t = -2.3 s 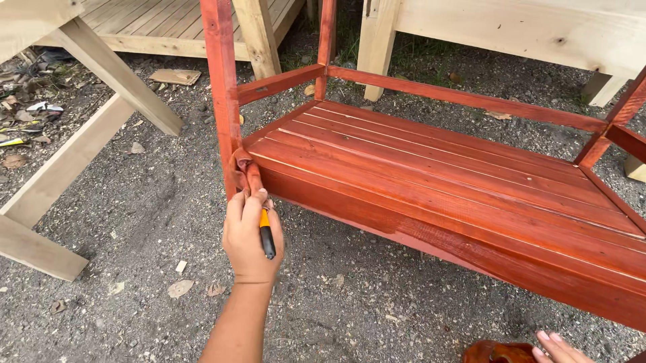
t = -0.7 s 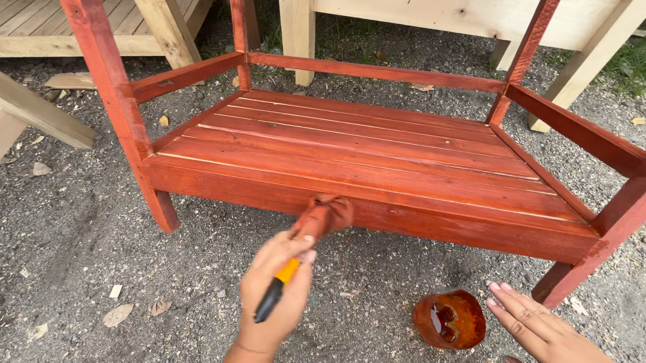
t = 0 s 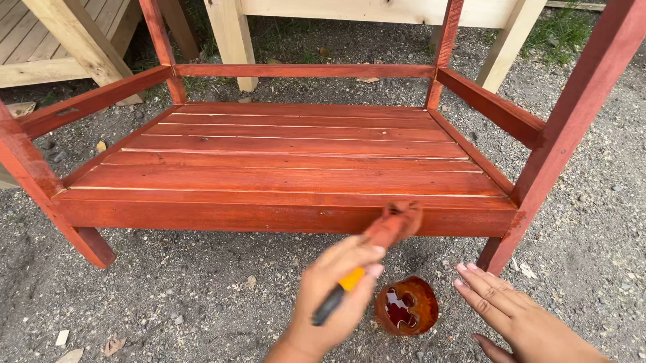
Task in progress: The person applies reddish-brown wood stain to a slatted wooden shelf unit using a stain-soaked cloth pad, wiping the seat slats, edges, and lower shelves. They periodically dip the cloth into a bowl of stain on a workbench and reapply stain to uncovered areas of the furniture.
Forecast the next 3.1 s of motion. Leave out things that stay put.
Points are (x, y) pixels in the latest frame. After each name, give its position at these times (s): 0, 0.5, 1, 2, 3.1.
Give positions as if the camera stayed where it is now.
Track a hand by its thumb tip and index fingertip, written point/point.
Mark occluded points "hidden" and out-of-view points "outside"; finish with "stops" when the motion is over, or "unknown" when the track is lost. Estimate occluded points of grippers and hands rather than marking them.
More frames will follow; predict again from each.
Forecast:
cloth-wrapped brush with yellow and black handle: (373, 247) (362, 233) (165, 247) (262, 248) (329, 263)
left hand: (374, 274)/(374, 255) (368, 250)/(364, 230) (184, 256)/(173, 239) (277, 265)/(268, 249) (349, 276)/(340, 266)
right hand: (480, 335)/(458, 284) (481, 353)/(455, 290) (481, 354)/(455, 290) (466, 337)/(442, 290) (484, 358)/(453, 302)

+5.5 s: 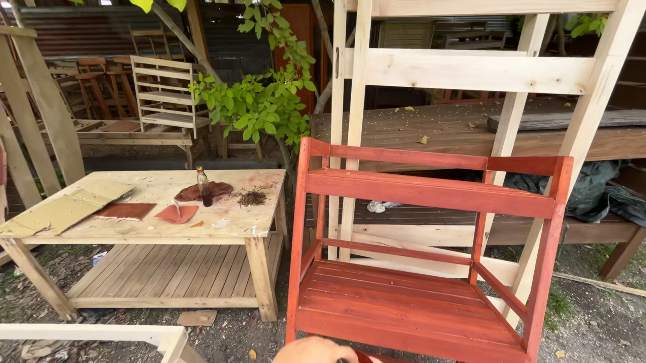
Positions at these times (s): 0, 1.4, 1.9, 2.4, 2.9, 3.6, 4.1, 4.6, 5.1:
cloth-wrapped brush with yellow and black handle: (343, 360) (273, 264) (219, 225) (197, 222) (220, 202) (227, 210) (222, 204) (223, 207) (217, 215)
orange-stained plastic cup: (368, 359) (283, 277) (230, 233) (211, 229) (230, 211) (233, 213) (231, 212) (230, 213) (224, 214)
left hand: outside (282, 268)/(279, 265) (225, 229)/(225, 225) (195, 227)/(202, 221) (221, 204)/(224, 201) (228, 214)/(231, 209) (223, 207)/(224, 203) (223, 208)/(225, 206) (217, 216)/(218, 215)
right hand: (353, 356)/(351, 325) (269, 310)/(279, 264) (218, 261)/(238, 223) (202, 253)/(226, 226) (225, 233)/(239, 212) (228, 228)/(244, 219) (225, 229)/(241, 217) (223, 230)/(240, 218) (218, 234)/(236, 218)

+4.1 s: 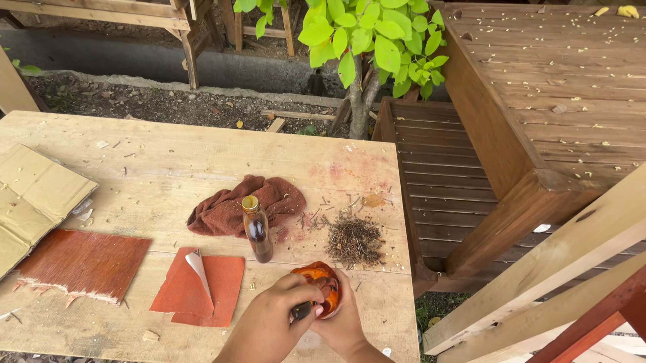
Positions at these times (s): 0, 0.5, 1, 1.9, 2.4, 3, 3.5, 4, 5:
cloth-wrapped brush with yellow and black handle: (311, 302) (304, 286) (284, 288) (229, 279) (306, 309) outside outside outside outside
orange-stained plastic cup: (319, 289) (314, 284) (303, 285) (303, 279) stops
left hand: (315, 314)/(317, 299) (306, 292)/(309, 283) (286, 292)/(286, 282) (234, 245)/(253, 240) (272, 315)/(292, 309) outside outside outside outside
right hand: (301, 313)/(325, 268) (296, 311)/(321, 265) (286, 318)/(316, 267) (320, 347)/(362, 297) outside/(338, 359) outside outside outside outside

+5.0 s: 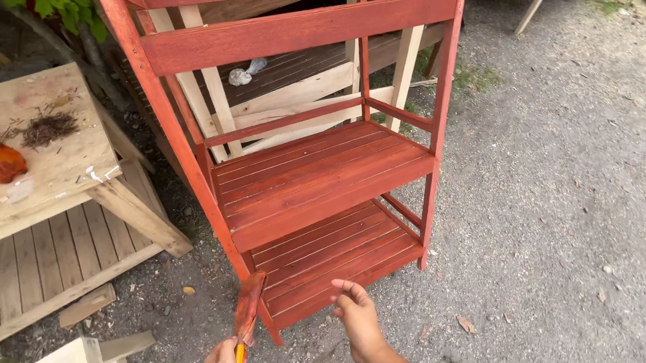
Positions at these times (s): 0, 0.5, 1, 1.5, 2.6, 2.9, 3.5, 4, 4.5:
cloth-wrapped brush with yellow and black handle: (245, 323) (296, 312) (286, 300) (262, 268) (259, 275) (273, 285) (293, 315) (281, 311) (287, 320)
left hand: (240, 327)/(228, 316) (305, 316)/(306, 313) (298, 300)/(292, 302) (269, 261)/(268, 263) (266, 266)/(263, 267) (277, 276)/(277, 278) (294, 308)/(298, 309) (278, 304)/(283, 302) (283, 311)/(290, 308)
right hand: (338, 302)/(335, 287) (356, 298)/(349, 287) (337, 280)/(327, 276) (339, 270)/(328, 270) (345, 276)/(334, 276) (342, 279)/(332, 277) (354, 277)/(344, 277) stops

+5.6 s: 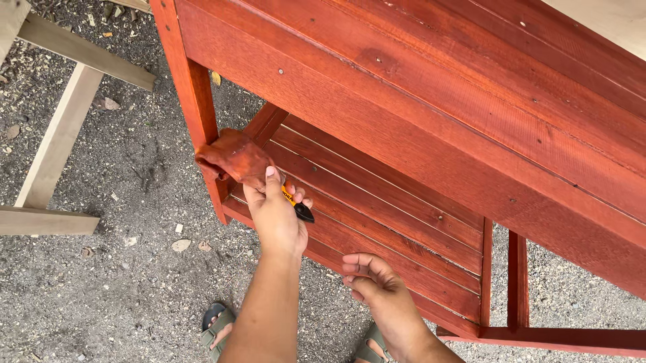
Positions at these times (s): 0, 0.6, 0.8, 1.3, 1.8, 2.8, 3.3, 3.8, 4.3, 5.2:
cloth-wrapped brush with yellow and black handle: (256, 173) (244, 214) (244, 192) (251, 137) (259, 215) (314, 217) hidden hidden hidden outside
left hand: (269, 172)/(267, 177) (251, 199)/(258, 206) (252, 182)/(259, 188) (267, 140)/(264, 140) (271, 217)/(272, 224) (270, 174)/(248, 148) unknown
right hand: (353, 280)/(345, 262) (354, 284)/(348, 267) (351, 282)/(342, 264) (338, 281)/(330, 260) (333, 290)/(328, 271) (329, 210)/(301, 197) unknown

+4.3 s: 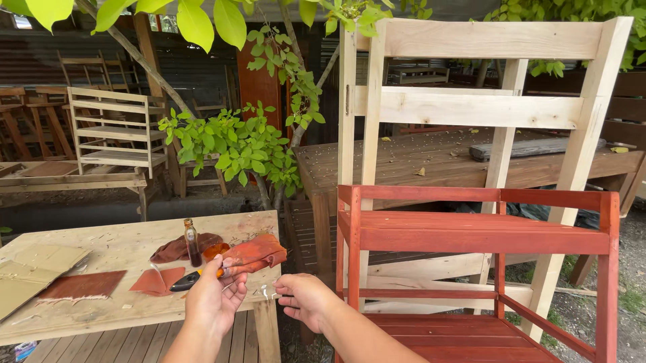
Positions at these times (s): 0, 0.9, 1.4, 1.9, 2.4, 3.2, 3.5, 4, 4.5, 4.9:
cloth-wrapped brush with yellow and black handle: (232, 262) (212, 244) (223, 262) (223, 276) (210, 264) (235, 285) (272, 304) outside outside outside
left hand: (217, 257)/(230, 263) (218, 239)/(211, 244) (228, 259)/(220, 262) (228, 273)/(222, 277) (209, 256)/(209, 265) (222, 281)/(230, 286) (253, 300)/(263, 299) (354, 359)/outside outside outside
right hand: (277, 279)/(279, 282) (277, 278)/(282, 280) (282, 291)/(287, 297) (275, 282)/(279, 287) (265, 277)/(268, 281) (288, 279)/(288, 282) (305, 319)/(310, 314) outside outside outside

